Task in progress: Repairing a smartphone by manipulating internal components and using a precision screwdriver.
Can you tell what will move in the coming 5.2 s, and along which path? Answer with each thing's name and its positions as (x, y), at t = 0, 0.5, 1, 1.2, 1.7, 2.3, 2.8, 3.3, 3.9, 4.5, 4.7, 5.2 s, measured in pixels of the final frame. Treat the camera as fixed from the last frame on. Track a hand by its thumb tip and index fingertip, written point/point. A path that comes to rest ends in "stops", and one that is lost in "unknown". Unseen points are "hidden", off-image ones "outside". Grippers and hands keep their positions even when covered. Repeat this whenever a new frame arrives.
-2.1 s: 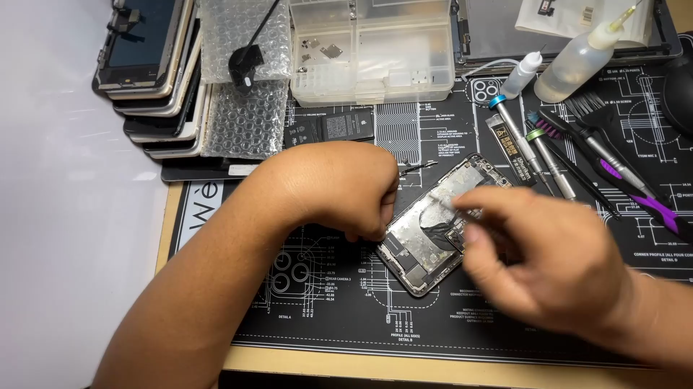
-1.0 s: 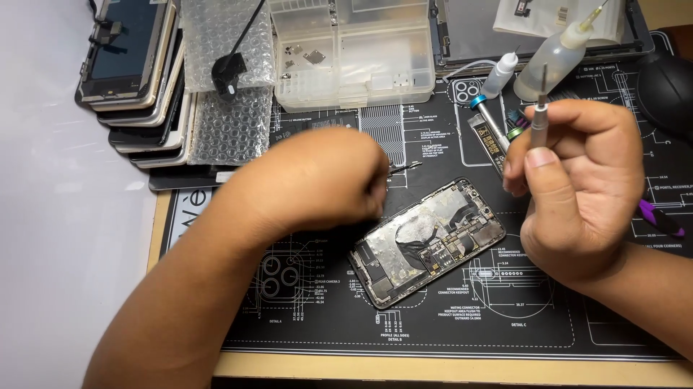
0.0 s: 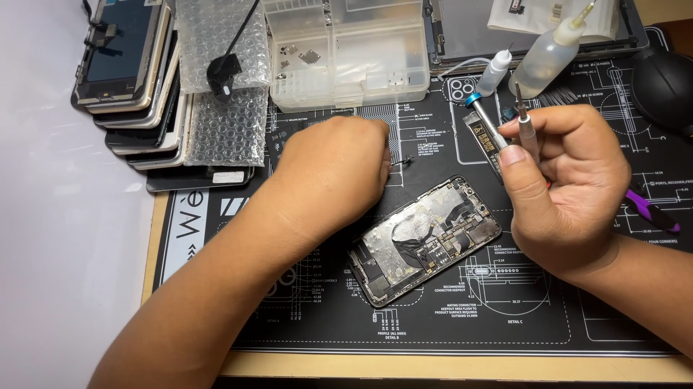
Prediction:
silver precision screwdriver with red cap: (527, 134) (526, 134) (517, 143) (517, 141) (532, 120) (542, 119) (539, 122) (532, 127) (539, 109) (515, 115) (519, 115) (528, 112)
thin black flex cable part: (401, 162) (417, 180) (380, 180) (377, 180) hidden hidden hidden hidden hidden hidden hidden hidden
left hand: (365, 157)/(368, 164) (394, 178)/(388, 188) (356, 163)/(345, 173) (339, 167)/(335, 177) (400, 140)/(388, 139) (421, 139)/(409, 146) (437, 122)/(426, 128) (473, 128)/(474, 139) (493, 147)/(476, 143) (479, 144)/(465, 141) (479, 144)/(463, 142) (477, 138)/(468, 134)
right hand: (513, 146)/(514, 132) (512, 147)/(517, 133) (501, 150)/(503, 137) (503, 147)/(504, 136) (529, 145)/(554, 116) (539, 145)/(562, 111) (532, 142)/(549, 112) (487, 131)/(489, 127) (500, 129)/(492, 128) (493, 139)/(473, 143) (497, 141)/(469, 138) (489, 128)/(481, 137)

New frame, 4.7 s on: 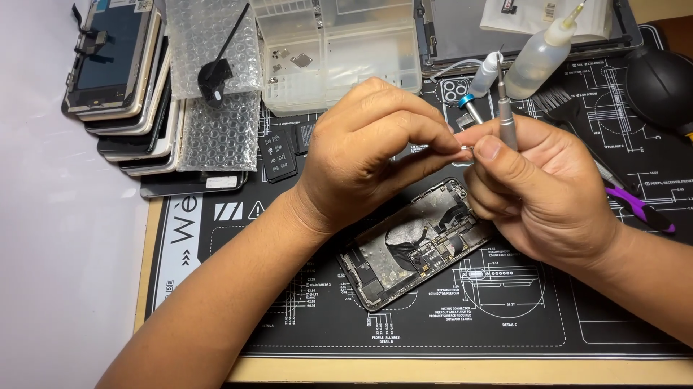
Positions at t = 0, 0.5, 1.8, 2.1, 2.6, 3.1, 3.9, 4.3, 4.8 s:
opened smartphone chassis: (415, 245) (415, 245) (413, 247) (419, 249) (427, 258) (431, 258) (430, 249) stops
silver precision screwdriver with red cap: (506, 119) (515, 115) (436, 186) (433, 187) (436, 190) (442, 187) (461, 172) (503, 136) (514, 130)
left hand: (464, 149)/(447, 147) (462, 142)/(453, 139) (352, 216)/(339, 225) (355, 218)/(346, 228) (377, 219)/(371, 225) (384, 220)/(378, 222) (401, 200)/(401, 201) (409, 202)/(409, 202) (412, 212)/(411, 203)
right hand: (483, 145)/(456, 142) (477, 131)/(469, 140) (417, 199)/(414, 186) (412, 210)/(450, 204) (428, 222)/(462, 211) (439, 227)/(467, 208) (451, 203)/(486, 201) (465, 147)/(511, 177) (468, 140)/(520, 174)

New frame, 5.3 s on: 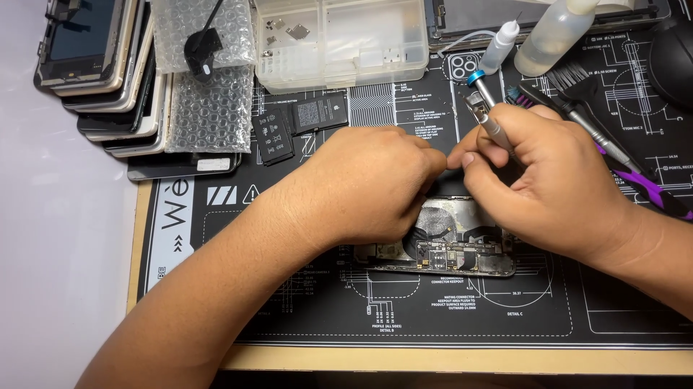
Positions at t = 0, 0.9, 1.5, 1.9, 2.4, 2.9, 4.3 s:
silver precision screwdriver with red cap: (496, 133) (485, 146) (467, 162) (473, 155) (475, 151) (469, 161) (459, 153)
left hand: (418, 194)/(418, 188) (413, 193)/(415, 189) (420, 194)/(420, 189) (411, 185)/(417, 193) (407, 184)/(408, 197) (407, 199)/(430, 194) (396, 187)/(400, 198)
right hand: (479, 163)/(505, 170) (472, 176)/(499, 180) (452, 195)/(469, 195) (457, 188)/(488, 190) (457, 184)/(492, 186) (440, 206)/(479, 199) (437, 202)/(454, 200)

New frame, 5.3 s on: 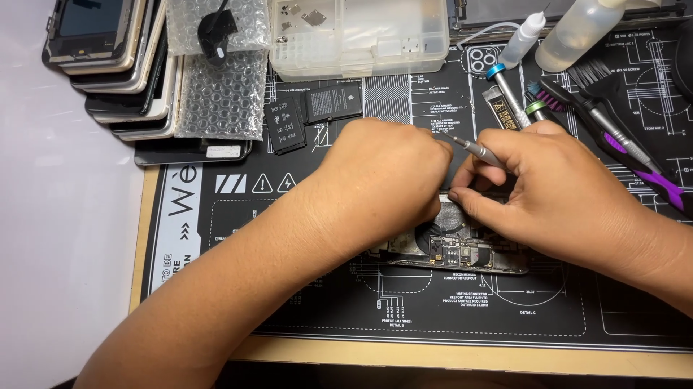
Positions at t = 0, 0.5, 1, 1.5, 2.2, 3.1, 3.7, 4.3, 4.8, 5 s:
opened smartphone chassis: (446, 233) (445, 232) (412, 249) (380, 249) (385, 248) (381, 247) (376, 247) stops
silver precision screwdriver with red cap: (485, 155) (497, 150) (568, 101) (553, 76) (572, 119) (509, 67) (505, 80) (491, 84) (505, 78) (518, 68)
left hand: (426, 187)/(422, 177) (422, 195)/(422, 171) (408, 224)/(401, 209) (373, 215)/(374, 211) (370, 208)/(374, 212) (368, 208)/(375, 211) (364, 211)/(369, 214) stops
right hand: (462, 193)/(476, 197) (466, 191)/(468, 189) (527, 123)/(532, 151) (533, 107)/(551, 78) (542, 123)/(532, 98) (482, 84)/(543, 18) (482, 94)/(543, 29) (473, 100)/(518, 32) (498, 77)/(513, 69) (511, 70)/(533, 47)

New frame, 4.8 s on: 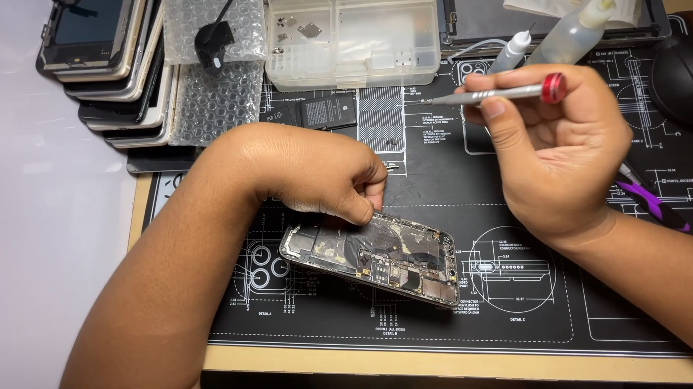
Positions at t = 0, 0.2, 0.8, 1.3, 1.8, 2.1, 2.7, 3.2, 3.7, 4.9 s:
silver precision screwdriver with red cap: (495, 95) (508, 86) (505, 82) (499, 86) (509, 79) (504, 82) stops
right hand: (488, 94)/(503, 87) (500, 88)/(522, 67) (497, 86)/(549, 36) (492, 88)/(543, 41) (504, 85)/(559, 40) (499, 85)/(548, 38) (495, 87)/(543, 40) (491, 87)/(537, 40) (496, 87)/(549, 28) (497, 83)/(542, 25)

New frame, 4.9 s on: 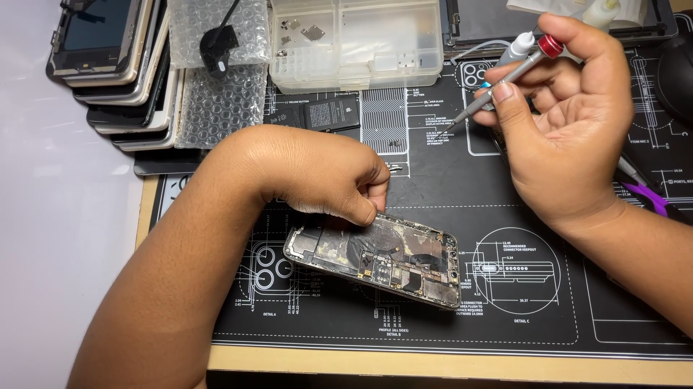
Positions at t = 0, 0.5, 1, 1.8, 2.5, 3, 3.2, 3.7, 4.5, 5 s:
opened smartphone chassis: (371, 257) (375, 256) (409, 271) (413, 275) (411, 277) (411, 277) (411, 278) (413, 278) (406, 269) (404, 268)
silver precision screwdriver with red cap: (504, 85) (510, 103) (494, 278) (467, 262) (464, 261) (465, 262) (463, 260) (465, 260) (442, 294) (419, 314)
left hand: (361, 220)/(368, 223) (363, 216)/(369, 223) (392, 229)/(389, 236) (391, 233)/(391, 241) (391, 235)/(392, 242) (391, 235)/(390, 242) (391, 234)/(390, 241) (389, 233)/(392, 243) stops
right hand: (500, 85)/(545, 28) (507, 102)/(566, 49) (533, 294)/(478, 258) (460, 268)/(500, 281) (458, 271)/(492, 279) (458, 266)/(494, 274) (458, 268)/(494, 272) (459, 267)/(496, 275) (453, 332)/(454, 356) (461, 371)/(414, 372)

